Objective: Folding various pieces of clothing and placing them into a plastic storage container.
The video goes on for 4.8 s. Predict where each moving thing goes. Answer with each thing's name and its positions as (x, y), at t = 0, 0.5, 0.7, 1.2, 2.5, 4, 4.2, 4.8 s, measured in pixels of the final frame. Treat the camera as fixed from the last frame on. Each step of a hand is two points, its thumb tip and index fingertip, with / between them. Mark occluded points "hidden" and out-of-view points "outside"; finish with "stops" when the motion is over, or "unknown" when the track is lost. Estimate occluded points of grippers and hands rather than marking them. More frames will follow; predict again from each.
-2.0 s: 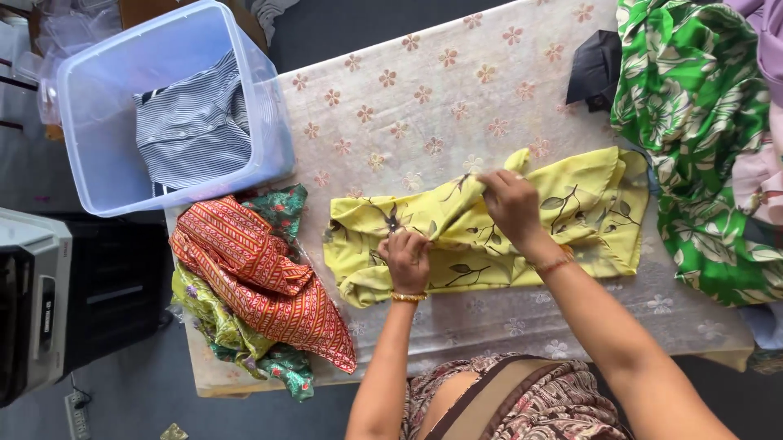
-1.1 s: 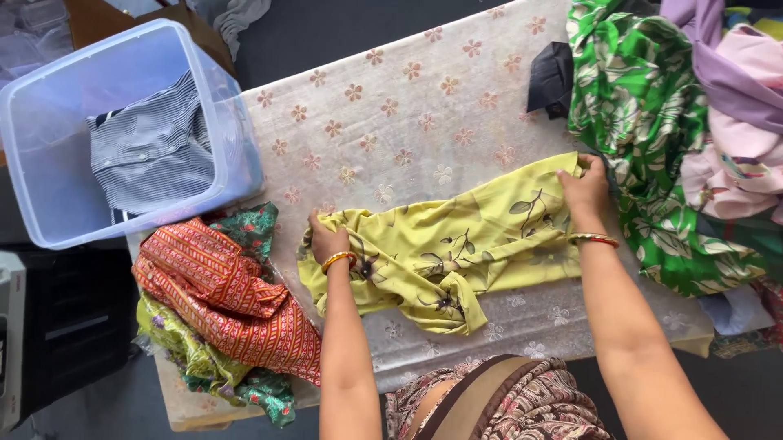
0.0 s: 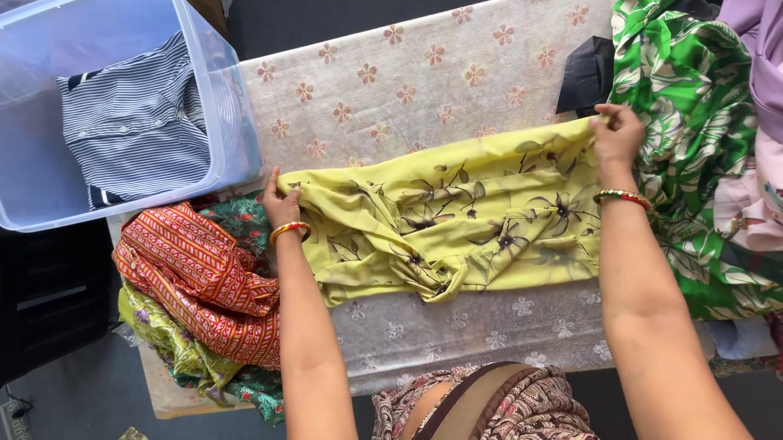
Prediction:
left hand: (301, 190)/(277, 167) (393, 229)/(388, 208) (376, 238)/(379, 214) (330, 223)/(328, 207) (329, 211)/(324, 209) (338, 198)/(334, 184) (362, 240)/(360, 226) (386, 279)/(373, 264)
right hand: (594, 119)/(600, 108) (554, 188)/(545, 175) (559, 202)/(558, 198) (467, 293)/(446, 282) (505, 225)/(497, 209) (528, 162)/(530, 154) (529, 221)/(518, 201) (565, 265)/(555, 231)

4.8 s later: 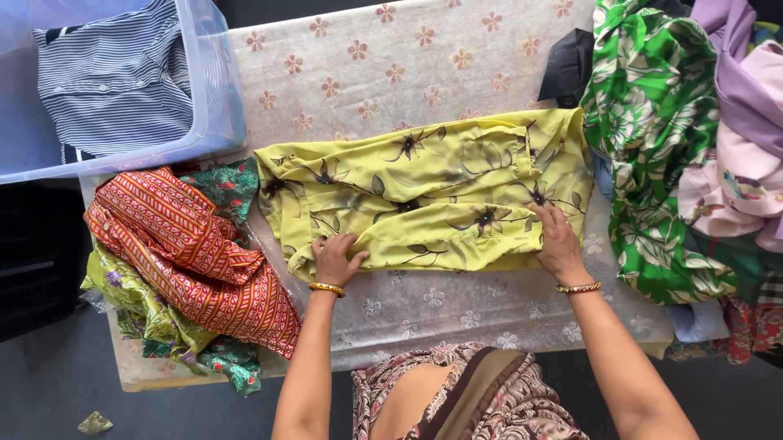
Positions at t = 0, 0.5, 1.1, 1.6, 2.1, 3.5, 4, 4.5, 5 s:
left hand: (367, 254)/(356, 240) (352, 235)/(344, 230) (355, 246)/(333, 218) (355, 244)/(332, 219) (355, 245)/(331, 218) (503, 207)/(508, 173) (514, 206)/(519, 167) stops
right hand: (540, 245)/(531, 212) (544, 199)/(533, 192) (522, 199)/(542, 174) (515, 192)/(520, 166) (529, 212)/(538, 192) (519, 163)/(532, 160) (524, 172)/(533, 172) (541, 199)/(555, 184) (546, 192)/(579, 172)

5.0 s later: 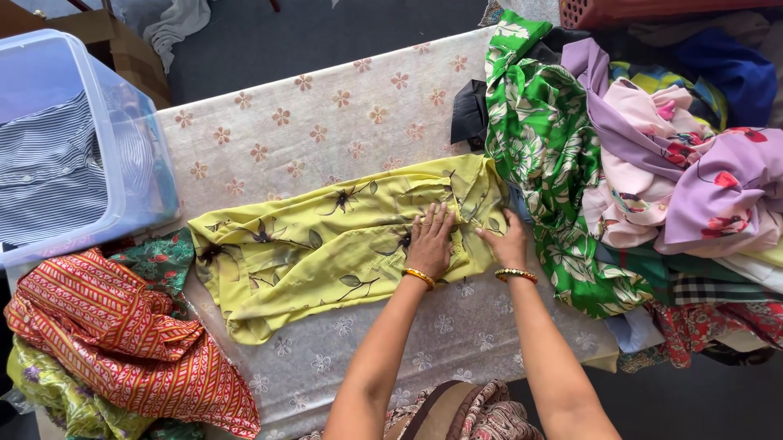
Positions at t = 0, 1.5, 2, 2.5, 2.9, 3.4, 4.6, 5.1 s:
yellow floral garment: (352, 241) (336, 251) (339, 250) (337, 248) stops
left hand: (452, 243)/(453, 210) (420, 260)/(432, 247) (414, 275)/(416, 277) (421, 282)/(431, 275) (414, 264)/(419, 249) (427, 197)/(422, 180) (443, 208)/(463, 201) (424, 233)/(426, 226)
right hand: (479, 228)/(506, 207) (456, 258)/(461, 230) (467, 263)/(468, 227) (464, 262)/(471, 227) (467, 258)/(470, 231) (430, 268)/(439, 232) (467, 279)/(460, 269) (462, 236)/(474, 212)

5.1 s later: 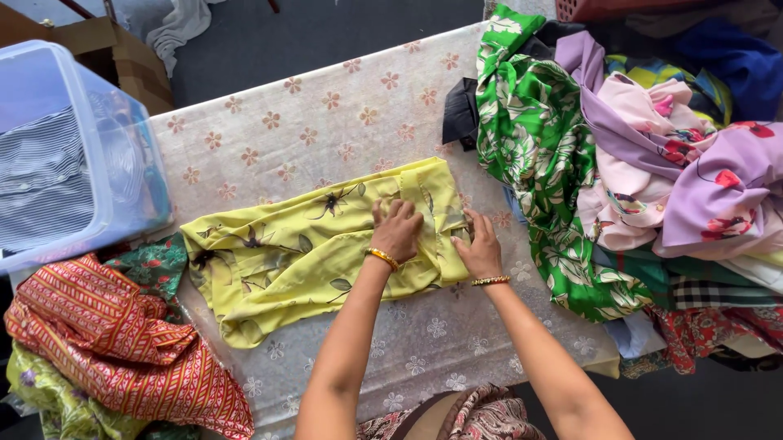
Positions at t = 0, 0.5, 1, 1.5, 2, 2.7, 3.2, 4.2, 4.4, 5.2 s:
yellow floral garment: (324, 248) (311, 257) (309, 255) (295, 254) (286, 256) (344, 229) (365, 225) (350, 229) stops
left hand: (416, 234)/(419, 227) (399, 250)/(399, 241) (399, 259)/(396, 254) (367, 276)/(367, 273) (337, 278)/(337, 271) (433, 266)/(438, 253) (254, 308)/(235, 304) (253, 315)/(246, 308) (246, 315)/(245, 310) (244, 313)/(245, 308)
right hand: (454, 237)/(467, 212) (398, 256)/(386, 238) (366, 189)/(350, 178) (316, 195)/(314, 190) (317, 192)/(317, 187) (462, 181)/(468, 158) (480, 240)/(497, 205) (381, 270)/(371, 256) (316, 303)/(311, 297) (359, 289)/(347, 289)

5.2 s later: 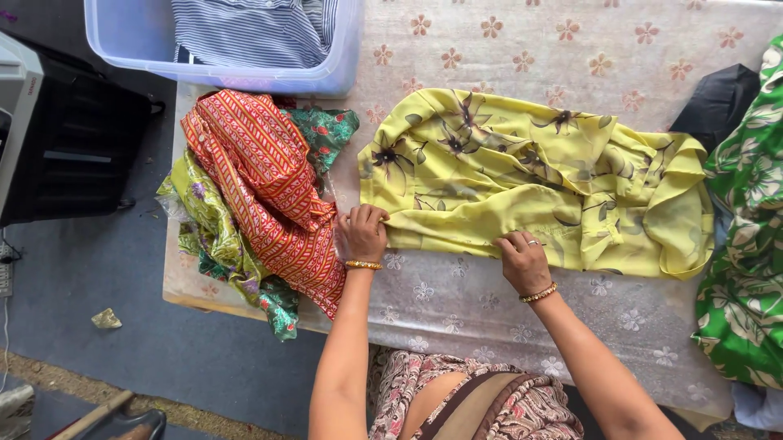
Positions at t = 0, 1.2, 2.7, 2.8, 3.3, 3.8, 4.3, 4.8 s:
yellow floral garment: (532, 183) (529, 183) (553, 184) (547, 181) (548, 182) (554, 188) (549, 197) (549, 196)
left hand: (381, 221)/(385, 217) (388, 223)/(391, 215) (433, 149)/(435, 142) (442, 121)/(435, 96) (428, 130)/(422, 124) (431, 132)/(429, 121) (429, 167)/(428, 154) (404, 161)/(414, 151)
right hand: (506, 247)/(495, 241) (611, 223)/(641, 206) (607, 216)/(617, 201) (594, 196)/(601, 179) (583, 180)/(585, 179) (592, 193)/(593, 193) (629, 188)/(651, 171) (644, 195)/(659, 186)

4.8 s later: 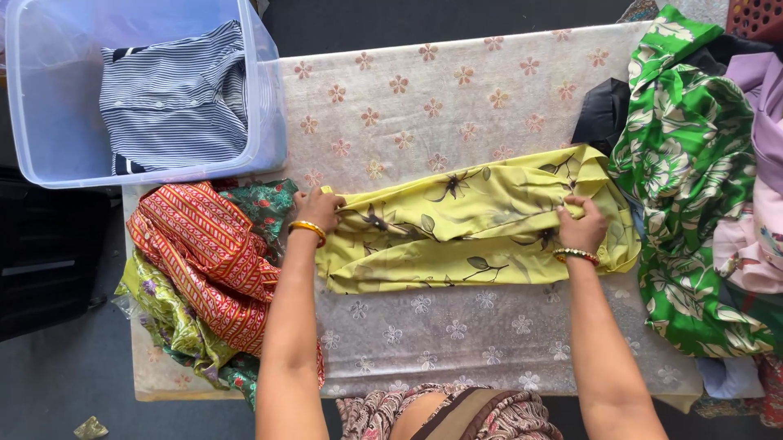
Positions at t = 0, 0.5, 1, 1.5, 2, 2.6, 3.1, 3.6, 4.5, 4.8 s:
yellow floral garment: (477, 226) (477, 230) (471, 225) (476, 227) (463, 228) (451, 223) (460, 212) (451, 214) stops
left hand: (339, 220)/(347, 209) (361, 216)/(330, 218) (364, 211)/(338, 204) (354, 217)/(330, 208) (313, 205)/(314, 187) (303, 185)/(304, 177) (403, 225)/(419, 206) (425, 208)/(439, 195) (480, 216)/(503, 196) (534, 215)/(554, 197)
right hand: (560, 208)/(570, 199) (561, 200)/(591, 188) (567, 200)/(582, 188) (579, 222)/(592, 207) (564, 174)/(567, 154) (584, 169)/(582, 159) (577, 200)/(593, 183) (592, 194)/(583, 184) (577, 189)/(583, 173) (585, 195)/(587, 183)

